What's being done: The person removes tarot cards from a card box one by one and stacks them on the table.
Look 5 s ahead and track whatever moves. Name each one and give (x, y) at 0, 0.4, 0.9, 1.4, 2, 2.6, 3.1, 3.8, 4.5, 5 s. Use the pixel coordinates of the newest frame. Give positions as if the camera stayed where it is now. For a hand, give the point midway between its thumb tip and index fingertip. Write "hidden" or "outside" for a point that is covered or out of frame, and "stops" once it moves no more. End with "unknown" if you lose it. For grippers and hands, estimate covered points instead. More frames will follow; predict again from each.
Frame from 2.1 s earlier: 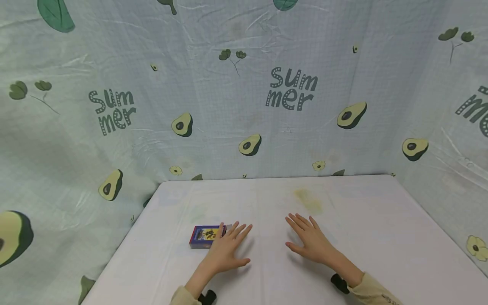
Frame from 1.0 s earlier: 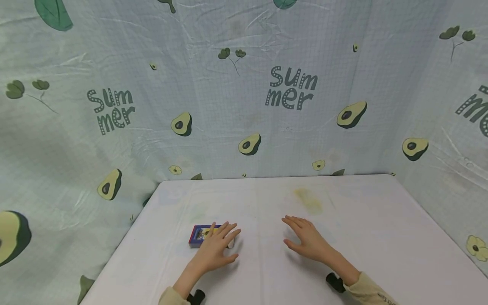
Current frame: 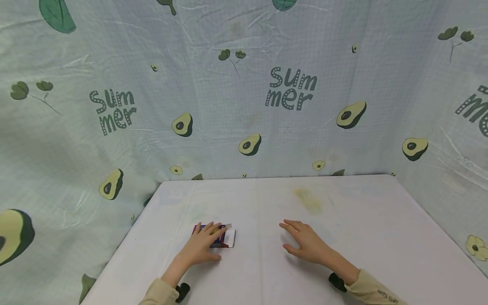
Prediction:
purple tarot card box: (209, 236) (209, 236) (209, 236) (209, 236) (210, 234) (210, 232) (214, 236) (222, 240) (229, 245) (232, 246)
left hand: (221, 242) (220, 239) (219, 236) (220, 235) (220, 236) (220, 233) (225, 238) (232, 241) (238, 247) (242, 247)

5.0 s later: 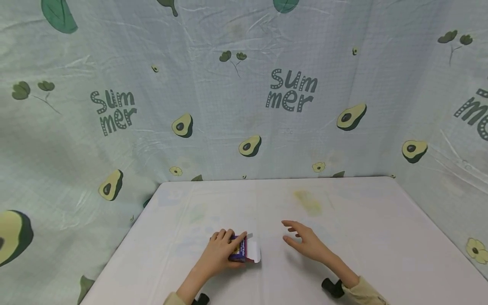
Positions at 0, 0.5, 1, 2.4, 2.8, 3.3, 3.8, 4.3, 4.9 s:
purple tarot card box: (233, 248) (239, 249) (243, 248) (253, 244) (255, 244) (256, 245) (257, 247) (256, 248) (254, 250)
left hand: (242, 249) (248, 251) (251, 250) (260, 244) (263, 245) (264, 248) (265, 249) (264, 250) (262, 252)
right hand: (279, 229) (279, 232) (278, 233) (270, 239) (269, 241) (268, 244) (268, 246) stops

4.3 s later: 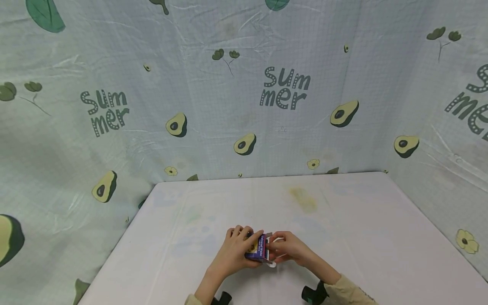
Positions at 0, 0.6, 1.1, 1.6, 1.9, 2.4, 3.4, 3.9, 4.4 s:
purple tarot card box: (252, 246) (250, 248) (246, 249) (244, 250) (244, 250) (244, 251) (237, 251) stops
blue-backed tarot card: (267, 249) (267, 252) (266, 253) (267, 254) (270, 255) (276, 257) (298, 251) stops
left hand: (260, 247) (258, 250) (255, 251) (252, 252) (252, 253) (252, 254) (245, 251) stops
right hand: (264, 244) (266, 245) (271, 245) (275, 245) (279, 245) (288, 246) (310, 251) (313, 256) (312, 260)

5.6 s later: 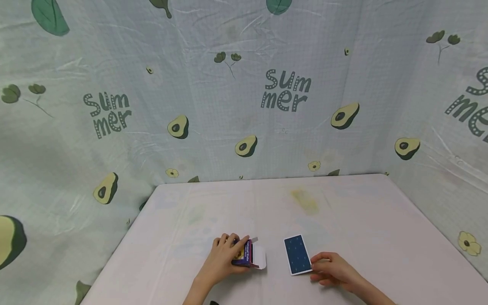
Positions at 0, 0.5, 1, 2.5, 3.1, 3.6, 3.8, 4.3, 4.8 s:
purple tarot card box: (239, 252) (239, 253) (239, 253) (242, 255) (245, 256) (247, 257) stops
left hand: (246, 253) (247, 253) (247, 254) (250, 256) (252, 256) (255, 259) unknown
right hand: (307, 266) (311, 268) (312, 267) (281, 249) (270, 250) (265, 251) stops

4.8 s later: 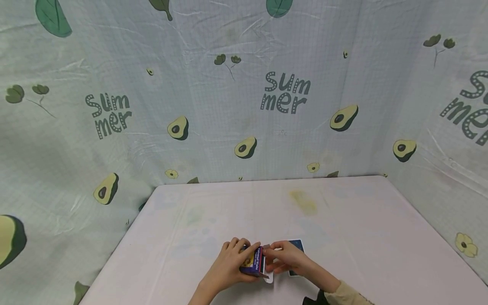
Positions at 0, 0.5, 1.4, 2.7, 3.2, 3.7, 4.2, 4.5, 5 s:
purple tarot card box: (249, 259) (248, 259) (244, 258) (241, 259) (241, 260) stops
blue-backed tarot card: hidden hidden (263, 261) (274, 264) (283, 261) (291, 254) (297, 249) (300, 244) (299, 252)
left hand: (257, 261) (256, 260) (253, 260) (249, 262) (248, 262) stops
right hand: (260, 252) (261, 252) (262, 249) (284, 252) (295, 251) (306, 252) (310, 254) (309, 254) (309, 260)

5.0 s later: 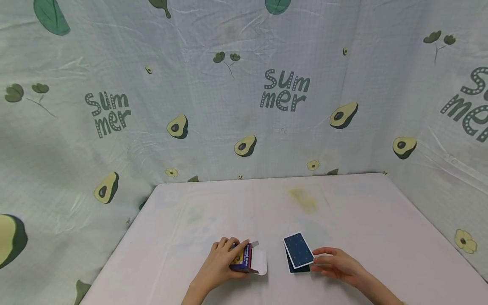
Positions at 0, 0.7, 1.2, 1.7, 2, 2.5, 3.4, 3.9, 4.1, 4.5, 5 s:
purple tarot card box: (238, 257) (239, 257) (239, 257) (239, 258) (239, 258) (241, 259) (244, 257) (247, 255) stops
left hand: (246, 258) (247, 259) (247, 259) (247, 259) (247, 260) (249, 260) (252, 258) (255, 256) stops
right hand: (309, 257) (308, 262) (308, 263) (309, 263) (310, 263) (302, 254) (284, 250) (277, 247) (275, 247) (271, 248) (267, 250)

